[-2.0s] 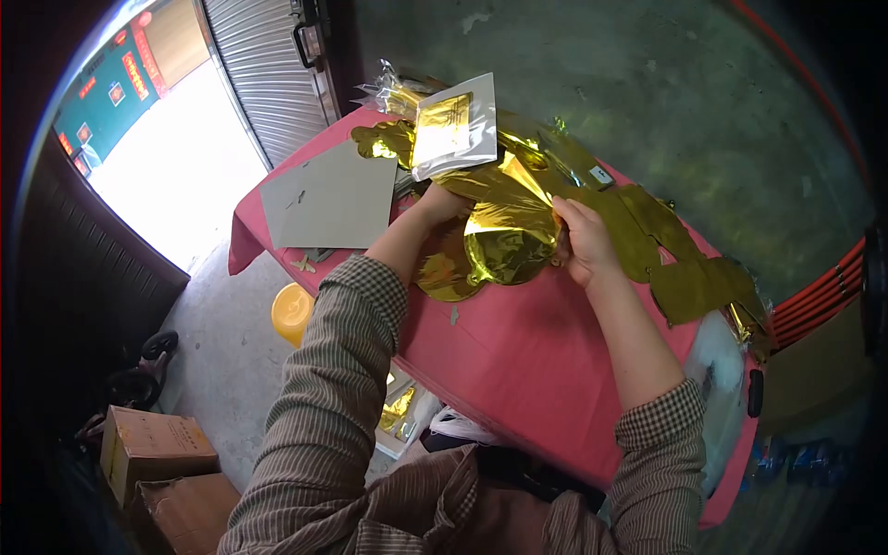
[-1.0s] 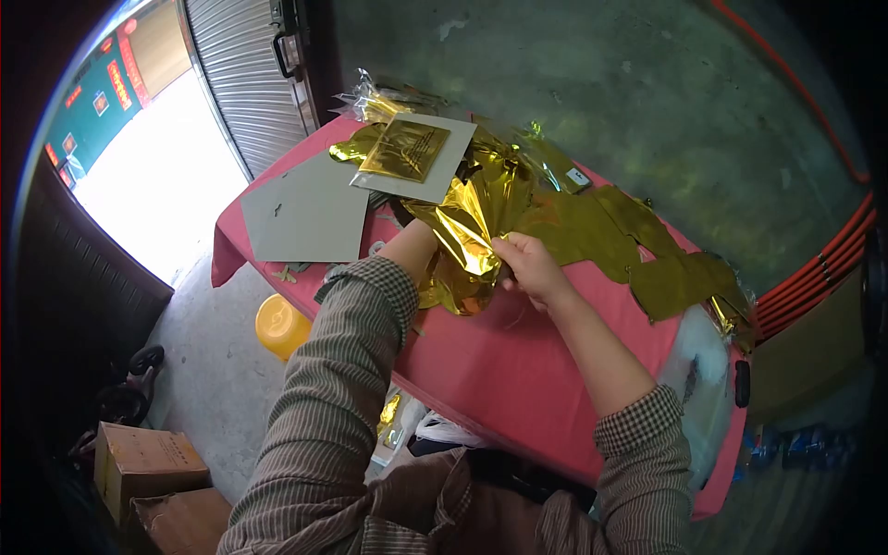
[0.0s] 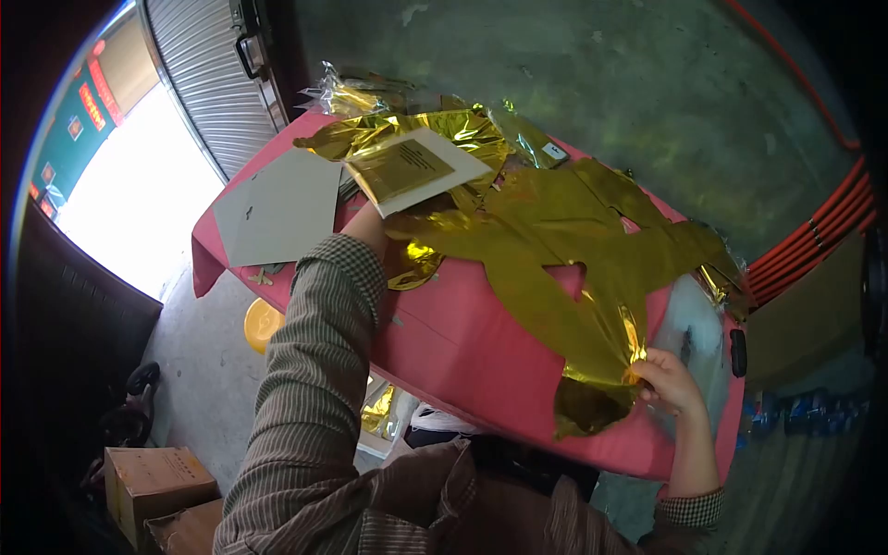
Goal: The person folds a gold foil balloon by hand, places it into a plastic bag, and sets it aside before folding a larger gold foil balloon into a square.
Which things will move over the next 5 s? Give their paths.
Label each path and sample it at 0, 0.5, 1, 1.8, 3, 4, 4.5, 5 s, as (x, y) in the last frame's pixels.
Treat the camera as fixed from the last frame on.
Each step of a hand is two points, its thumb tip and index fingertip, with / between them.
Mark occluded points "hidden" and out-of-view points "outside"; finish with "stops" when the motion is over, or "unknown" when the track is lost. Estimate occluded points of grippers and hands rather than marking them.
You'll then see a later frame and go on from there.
bagged folded gold balloon with card: (412, 169) (359, 189) (373, 185) (367, 144) (382, 184) hidden hidden hidden
gold foil letter A balloon: (569, 298) (553, 292) (560, 292) (577, 311) (626, 379) (574, 316) (572, 325) (574, 301)
crinkled gold foil letter balloon: (444, 239) (444, 239) (444, 239) (444, 239) (481, 316) (371, 155) (367, 164) (367, 164)
flat gold foil letter balloon: (548, 198) (548, 198) (548, 198) (548, 198) (548, 198) (548, 198) (548, 198) (564, 207)
left hand: (403, 182)/(417, 179) (440, 201)/(444, 196) (353, 221)/(363, 201) (342, 168)/(346, 147) (584, 322)/(581, 326) (408, 148)/(410, 134) (477, 325)/(494, 295) (519, 240)/(525, 226)
right hand: (632, 365)/(629, 371) (620, 383)/(614, 382) (627, 392)/(623, 381) (628, 396)/(624, 378) (634, 356)/(623, 361) (614, 367)/(627, 348) (573, 371)/(588, 331) (575, 365)/(590, 327)

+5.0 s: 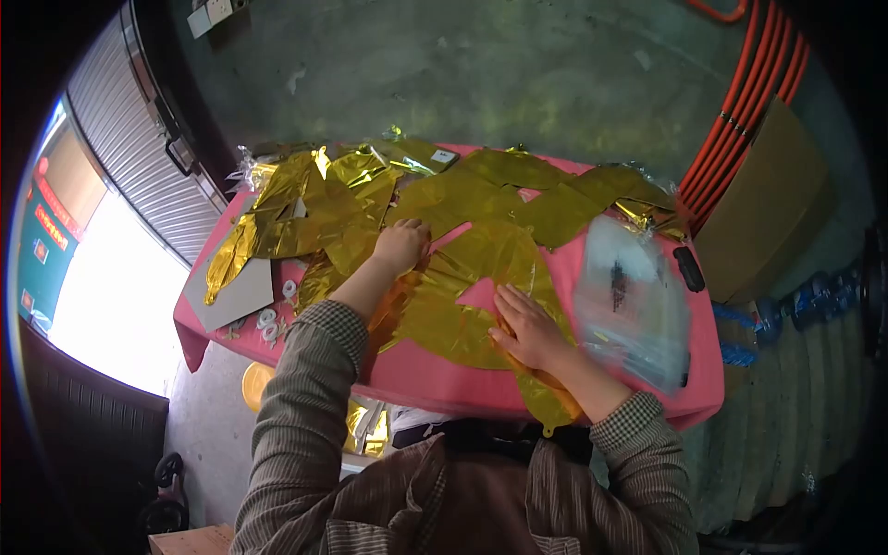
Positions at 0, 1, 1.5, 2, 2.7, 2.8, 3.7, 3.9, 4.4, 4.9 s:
gold foil letter A balloon: (465, 275) (467, 280) (453, 277) (452, 276) (452, 276) (452, 276) (445, 342) (537, 343) stops
flat gold foil letter balloon: (451, 201) (454, 189) (446, 207) (470, 192) (619, 95) (627, 100) (493, 287) (476, 332) (480, 323) (471, 304)
left hand: (423, 243)/(425, 229) (422, 219)/(413, 217) (427, 195)/(427, 188) (434, 203)/(430, 197) (436, 245)/(437, 222) (437, 245)/(438, 220) (433, 332)/(433, 294) (419, 330)/(423, 294) (452, 276)/(426, 255) (441, 247)/(426, 253)
right hand: (494, 330)/(499, 293) (497, 336)/(500, 297) (491, 307)/(499, 299) (440, 214)/(442, 187) (673, 71)/(658, 69) (681, 63)/(661, 62) (505, 360)/(510, 356) (501, 412)/(477, 393) (481, 375)/(479, 344) (492, 362)/(488, 331)

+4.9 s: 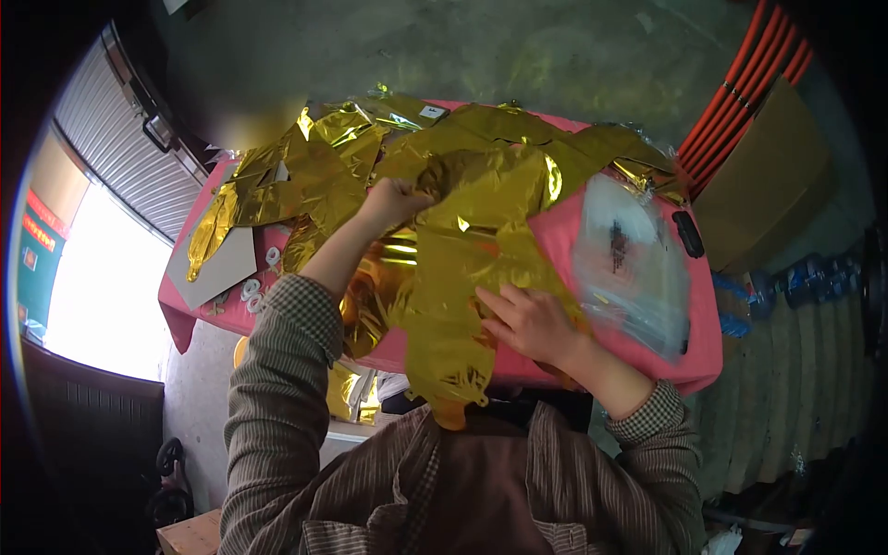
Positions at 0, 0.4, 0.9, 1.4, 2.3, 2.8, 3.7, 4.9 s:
flat gold foil letter balloon: (465, 264) (448, 266) (442, 276) (445, 277) (428, 281) (441, 271) (447, 285) (447, 285)
wide gold foil letter balloon: hidden hidden (443, 168) (443, 168) (443, 168) (443, 168) (443, 168) (513, 177)
left hand: (431, 204)/(416, 211) (405, 199)/(394, 185) (389, 324)/(394, 282) unknown
right hand: (489, 325)/(483, 292) (483, 317)/(481, 294) (486, 318)/(481, 293) (487, 326)/(484, 304) (433, 355)/(442, 302) (433, 359)/(440, 306) (514, 244)/(517, 233) (536, 175)/(547, 185)

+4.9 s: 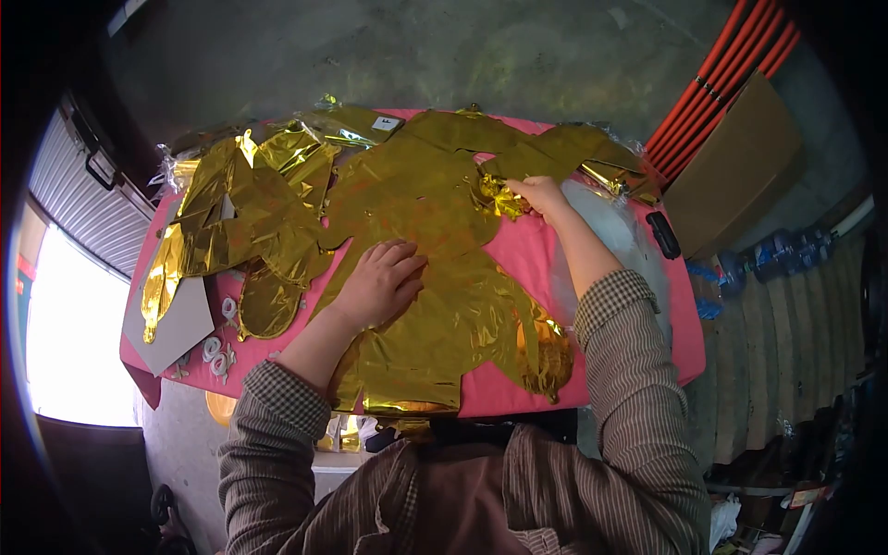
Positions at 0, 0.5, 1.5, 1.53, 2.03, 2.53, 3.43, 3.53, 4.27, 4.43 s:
wide gold foil letter balloon: (479, 191) (472, 199) (475, 200) (475, 200) (474, 198) (477, 200) (478, 202) (481, 202) (681, 72) (708, 54)
right hand: (504, 188)/(516, 198) (500, 192)/(499, 177) (484, 188)/(490, 189) (485, 188)/(492, 189) (490, 187)/(489, 183) (485, 194)/(492, 194) (483, 172)/(495, 173) (486, 170)/(497, 174) (734, 38)/(738, 40) outside

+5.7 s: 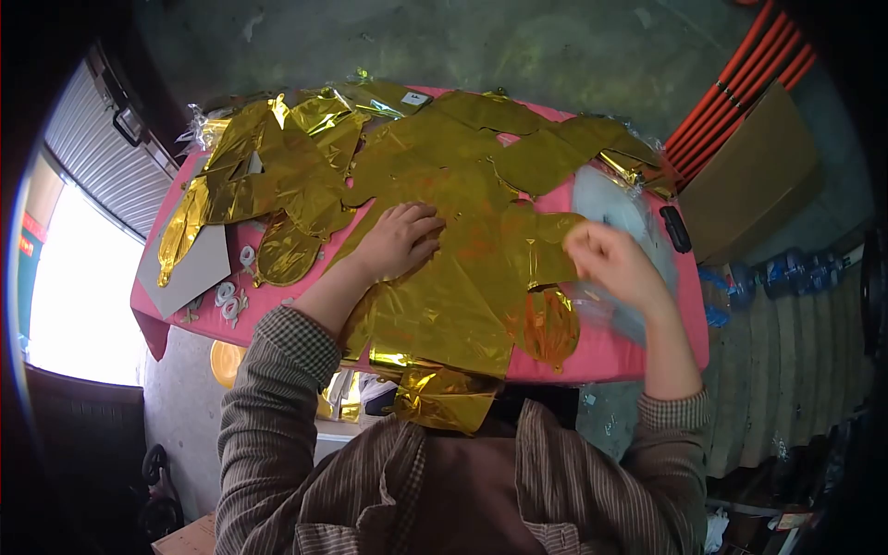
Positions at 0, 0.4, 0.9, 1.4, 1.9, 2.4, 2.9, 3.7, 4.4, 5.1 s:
wide gold foil letter balloon: (465, 284) (468, 278) (468, 278) (468, 278) (468, 278) (468, 278) (466, 279) (452, 282) (422, 288) (397, 291)
right hand: (573, 256)/(569, 259) (633, 395)/(616, 368) (623, 281)/(630, 274) (624, 371)/(627, 366) (640, 276)/(642, 277) (523, 227)/(534, 202) (632, 222)/(625, 203) (525, 216)/(519, 192) (469, 170)/(460, 145) (417, 234)/(414, 196)

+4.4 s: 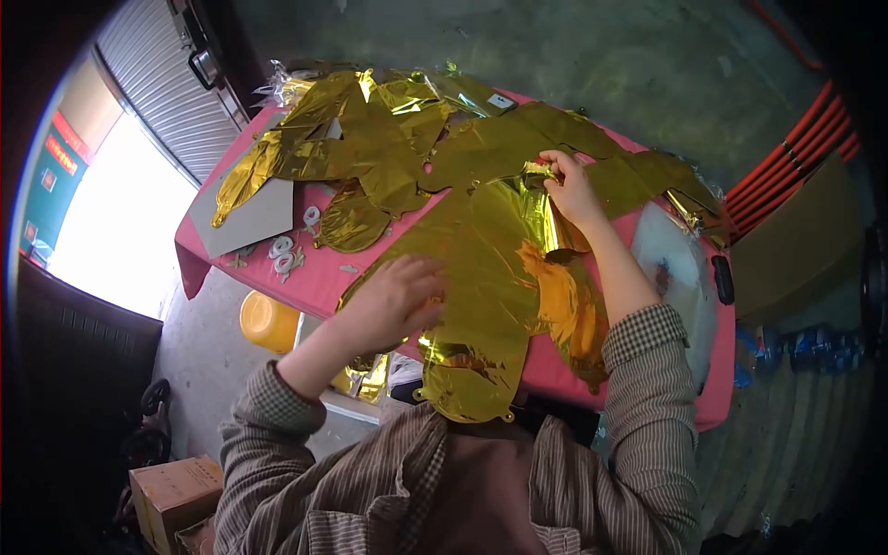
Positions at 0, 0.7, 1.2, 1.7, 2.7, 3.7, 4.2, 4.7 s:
wide gold foil letter balloon: (486, 284) (460, 281) (464, 302) (466, 298) (471, 291) (468, 292) (475, 289) (476, 292)
left hand: (440, 308)/(441, 288) (416, 352)/(410, 345) (429, 360)/(444, 357) (438, 363)/(435, 376) (436, 356)/(436, 372) (433, 361)/(438, 368) (439, 363)/(444, 371) (444, 366)/(447, 372)
right hand: (547, 181)/(543, 155) (488, 231)/(491, 195) (487, 248)/(485, 212) stops

